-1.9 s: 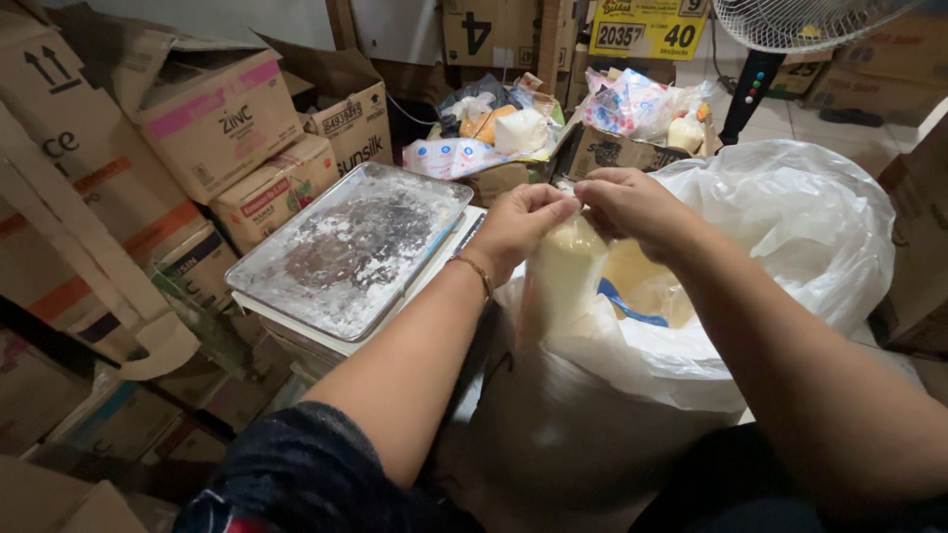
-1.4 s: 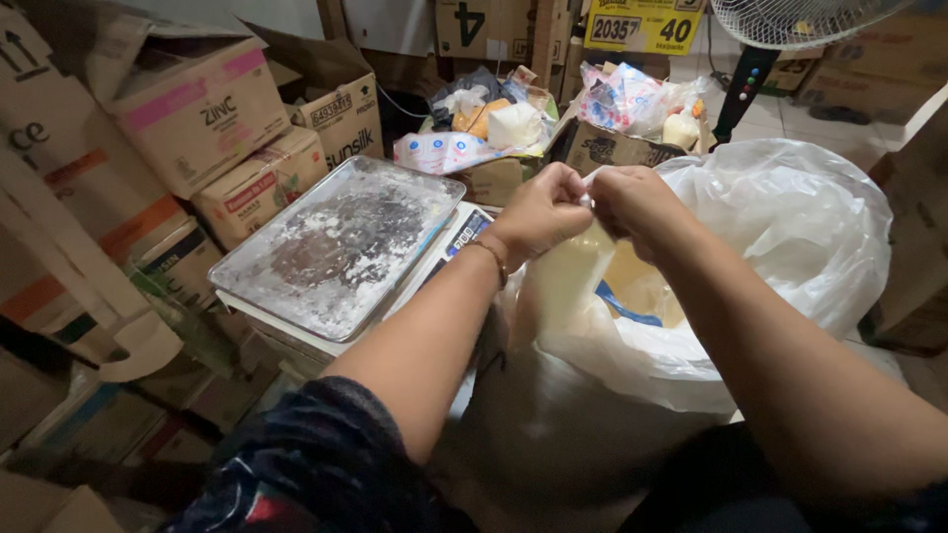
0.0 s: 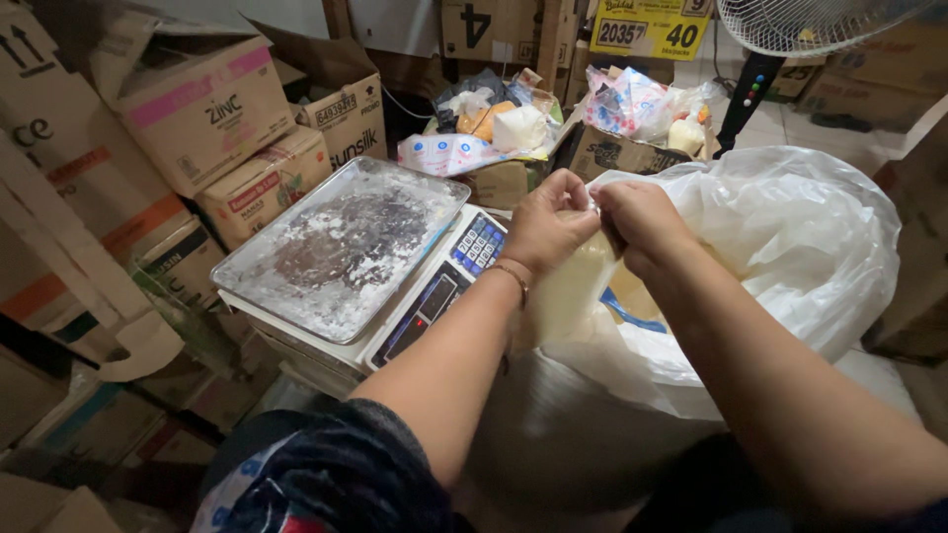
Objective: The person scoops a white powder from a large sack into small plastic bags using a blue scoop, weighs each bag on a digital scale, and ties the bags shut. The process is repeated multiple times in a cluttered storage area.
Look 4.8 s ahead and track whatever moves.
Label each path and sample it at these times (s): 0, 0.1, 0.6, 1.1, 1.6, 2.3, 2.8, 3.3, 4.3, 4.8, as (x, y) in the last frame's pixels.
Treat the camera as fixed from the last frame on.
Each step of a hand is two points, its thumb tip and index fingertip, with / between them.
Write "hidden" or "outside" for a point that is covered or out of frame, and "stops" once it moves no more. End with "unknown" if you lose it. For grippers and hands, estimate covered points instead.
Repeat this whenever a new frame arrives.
filled plastic bag of pale powder: (572, 284) (569, 284) (564, 253) (567, 312) (737, 309) outside (918, 436) (850, 427) (808, 447) (798, 445)
left hand: (592, 214)/(579, 207) (594, 215)/(581, 205) (588, 283)/(533, 226) (545, 245)/(562, 259) (649, 259)/(678, 260) (701, 398)/(712, 340) (693, 380)/(714, 327) (701, 381)/(734, 324) (700, 372)/(739, 320) (702, 369)/(738, 317)
right hand: (596, 192)/(596, 200) (597, 192)/(600, 202) (624, 212)/(594, 223) (579, 287)/(554, 278) (788, 287)/(708, 278) outside (829, 447)/(835, 453) (803, 460)/(870, 462) (824, 502)/(835, 489) (799, 495)/(822, 492)

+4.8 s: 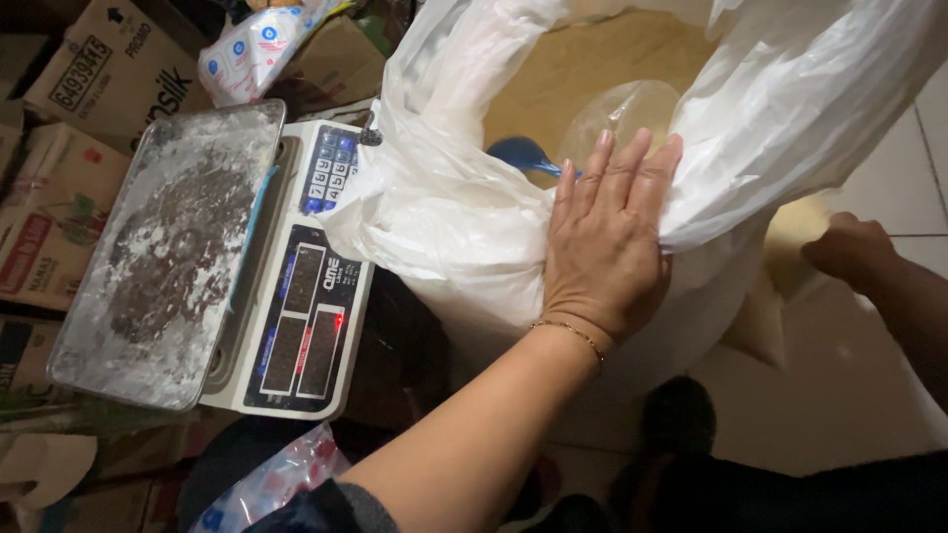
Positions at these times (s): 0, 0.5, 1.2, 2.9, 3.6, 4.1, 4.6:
filled plastic bag of pale powder: (794, 244) (768, 265) hidden hidden hidden hidden hidden
printed pack of plastic bags: (258, 52) (258, 52) (258, 52) hidden hidden (178, 165) (253, 241)
left hand: (644, 230)/(670, 138) (645, 231)/(656, 135) (515, 240)/(476, 190) (486, 323)/(465, 299) (482, 324)/(469, 265) (126, 271)/(206, 216) (125, 305)/(161, 257)
right hand: (805, 251)/(830, 234) (813, 168)/(826, 142) (395, 128)/(381, 113) unknown

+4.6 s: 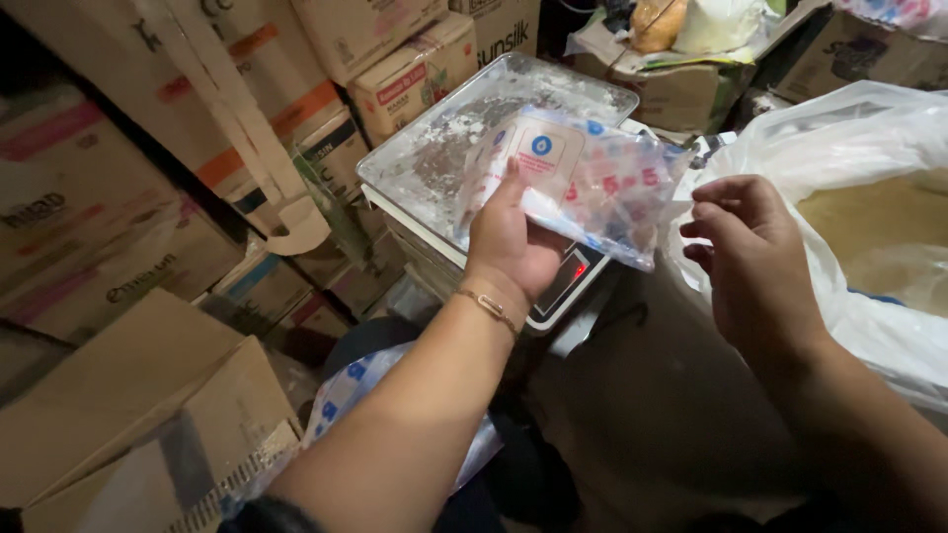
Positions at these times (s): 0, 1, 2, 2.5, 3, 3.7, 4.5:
printed pack of plastic bags: (570, 181) (500, 204) (388, 437) (397, 437) (369, 464) (287, 415) (287, 415)
small clear plastic bag: hidden hidden hidden (512, 399) (547, 381) (682, 408) (712, 411)
left hand: (517, 161)/(552, 148) (454, 213)/(485, 181) (353, 486)/(306, 410) (471, 469)/(432, 355) (429, 421)/(415, 399) (714, 332)/(692, 332) (679, 332)/(657, 332)
right hand: (701, 208)/(700, 196) (563, 218)/(550, 211) (451, 410)/(438, 405) (520, 379)/(511, 378) (597, 305)/(590, 314) (695, 312)/(697, 318) (759, 357)/(748, 348)

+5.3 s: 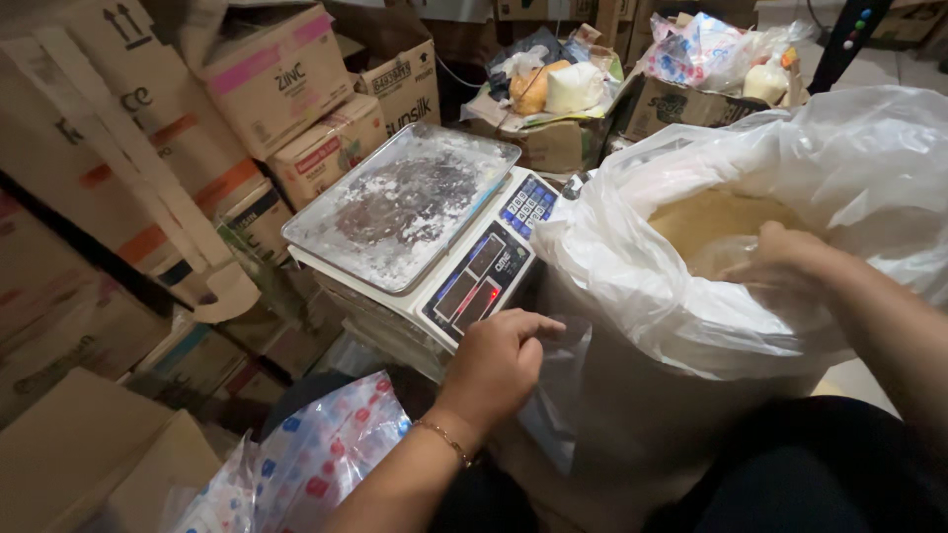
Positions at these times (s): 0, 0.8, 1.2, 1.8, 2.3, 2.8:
small clear plastic bag: (560, 378) (563, 337) (557, 281) (648, 152) (700, 215) (706, 227)
clear plastic scooping container: (732, 259) (750, 252) (695, 235) (740, 215) (818, 167) (814, 159)
left hand: (531, 338)/(556, 326) (516, 331)/(544, 305) (508, 282)/(540, 246) (608, 139)/(637, 107) (692, 178)/(699, 172) (716, 176)/(720, 159)
right hand: (725, 275)/(766, 259) (733, 222)/(751, 204) (703, 231)/(700, 229) (738, 236)/(736, 220) (869, 193)/(886, 148) (865, 162)/(894, 108)

